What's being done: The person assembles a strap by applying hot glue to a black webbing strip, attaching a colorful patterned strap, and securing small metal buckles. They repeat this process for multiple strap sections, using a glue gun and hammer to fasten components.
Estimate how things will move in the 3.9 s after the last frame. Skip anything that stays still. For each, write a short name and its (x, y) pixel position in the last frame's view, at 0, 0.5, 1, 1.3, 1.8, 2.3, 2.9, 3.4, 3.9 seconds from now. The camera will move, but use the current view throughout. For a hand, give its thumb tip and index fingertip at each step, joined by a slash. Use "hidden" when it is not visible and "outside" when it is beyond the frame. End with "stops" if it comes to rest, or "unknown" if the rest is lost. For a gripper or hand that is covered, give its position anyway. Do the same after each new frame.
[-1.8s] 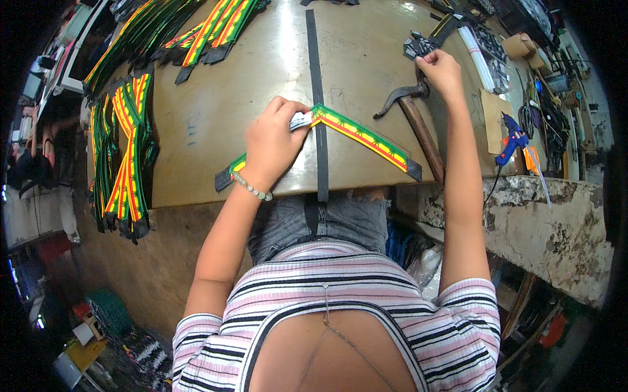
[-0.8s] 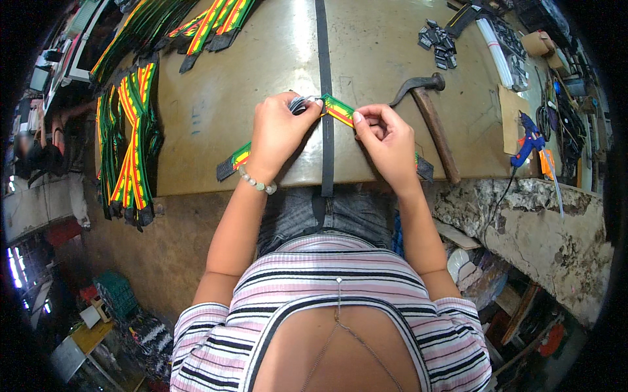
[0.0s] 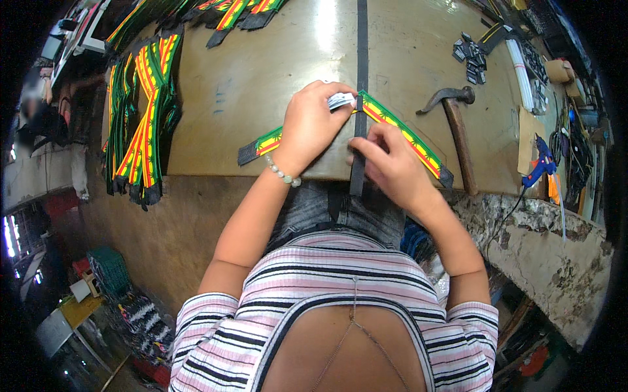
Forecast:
green, yellow and red V-shaped strap: (362, 101) (366, 103) (365, 105) (362, 107) (365, 104) (367, 105) (361, 103) (380, 114) (369, 108)
black webbing strip: (362, 103) (361, 77) (364, 53) (364, 53) (364, 53) (364, 53) (364, 53) (370, 65) (391, 65)
wooden-handled hammer: (455, 122) (455, 122) (455, 122) (455, 122) (455, 122) (423, 103) (391, 134) (476, 114) (479, 129)
bundle of black and white labels: (341, 101) (344, 104) (355, 110) (341, 107) (335, 113) (334, 118) (335, 120) (341, 142) (338, 113)
left hand: (350, 106)/(351, 95) (354, 109)/(350, 96) (362, 114)/(360, 91) (349, 109)/(356, 85) (339, 110)/(348, 92) (333, 121)/(337, 103) (338, 124)/(338, 103) (346, 142)/(342, 132) (347, 113)/(337, 104)
right hand: (361, 164)/(355, 143) (365, 87)/(365, 85) (382, 58)/(394, 58) (379, 134)/(366, 108) (447, 114)/(465, 92) (440, 133)/(416, 132) (381, 152)/(397, 133) (456, 125)/(469, 109) (365, 108)/(355, 110)

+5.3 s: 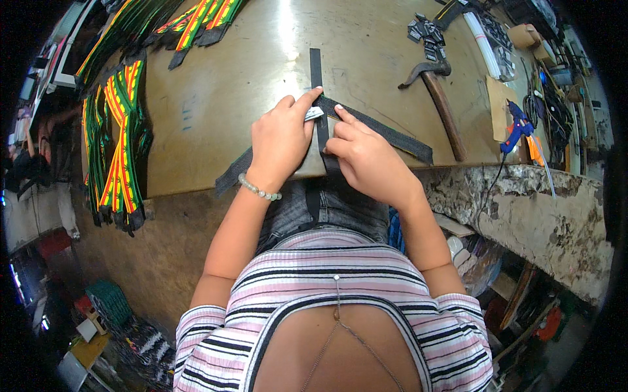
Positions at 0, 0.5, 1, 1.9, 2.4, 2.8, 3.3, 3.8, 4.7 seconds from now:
green, yellow and red V-shaped strap: (322, 102) (321, 106) (307, 101) stops
blue hot glue gun: (518, 126) (519, 125) (424, 67) (361, 107) (520, 124) stops
bundle of black and white labels: (313, 114) (308, 123) (297, 119) (294, 123) (272, 117) (299, 126) (310, 138) (278, 149) (290, 154)
single black and white label: hidden hidden hidden hidden hidden hidden (335, 140) (326, 160) (340, 134)
left hand: (306, 118)/(319, 88) (305, 126)/(317, 102) (297, 119)/(300, 106) (294, 125)/(298, 110) (259, 89)/(292, 67) (316, 103)/(309, 78) (310, 131)/(317, 88) (316, 156)/(314, 144) (322, 143)/(319, 129)
right hand: (343, 157)/(332, 152) (506, 130)/(512, 149) (436, 82)/(439, 63) (362, 124)/(373, 96) (516, 120)/(518, 135) (326, 142)/(323, 122) (350, 140)/(344, 134) (339, 163)/(337, 155) (359, 127)/(340, 120)

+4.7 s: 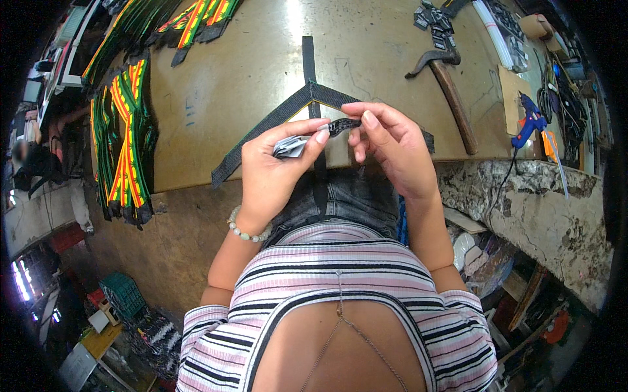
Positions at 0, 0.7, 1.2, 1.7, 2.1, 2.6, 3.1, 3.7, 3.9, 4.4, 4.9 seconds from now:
black webbing strip: (314, 110) (314, 110) (314, 110) (314, 110) (314, 110) (314, 110) (314, 110) (317, 110) (312, 109) (320, 64) (303, 47)
bundle of black and white labels: (290, 147) (286, 147) (286, 141) (286, 147) (293, 151) (294, 95) (275, 103) (293, 100) (294, 97) (310, 99) (310, 100)
single black and white label: (342, 125) (344, 124) (321, 119) (333, 129) (330, 128) (319, 94) (316, 92) (321, 91) stops
left hand: (323, 135)/(321, 121) (321, 135)/(323, 125) (324, 131)/(317, 113) (321, 138)/(319, 128) (322, 138)/(315, 132) (312, 93)/(294, 97) (296, 101)/(280, 101) (306, 101)/(299, 93) (304, 98)/(294, 88) (311, 105)/(306, 87) (310, 107)/(314, 80)
right hand: (361, 118)/(342, 111) (346, 132)/(347, 108) (326, 157)/(324, 106) (344, 132)/(338, 119) (339, 132)/(336, 123) (320, 94)/(335, 95) (319, 96)/(335, 97) (321, 97)/(334, 96) (323, 99)/(323, 89) (308, 54)/(309, 52) (350, 122)/(333, 101)

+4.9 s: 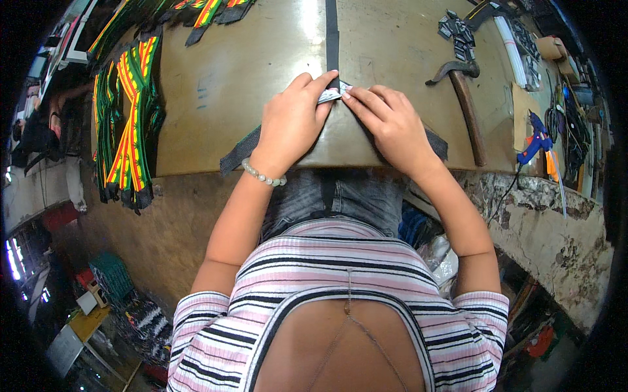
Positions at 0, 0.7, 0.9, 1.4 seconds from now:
wooden-handled hammer: (464, 101) (387, 107) (389, 81) (444, 90)
bundle of black and white labels: (329, 95) (298, 113) (296, 114) (309, 116)
left hand: (329, 103)/(335, 75) (301, 118)/(302, 102) (302, 112)/(301, 98) (319, 118)/(305, 102)
right hand: (367, 121)/(353, 99) (384, 118)/(403, 116) (374, 104)/(393, 115) (446, 107)/(459, 95)

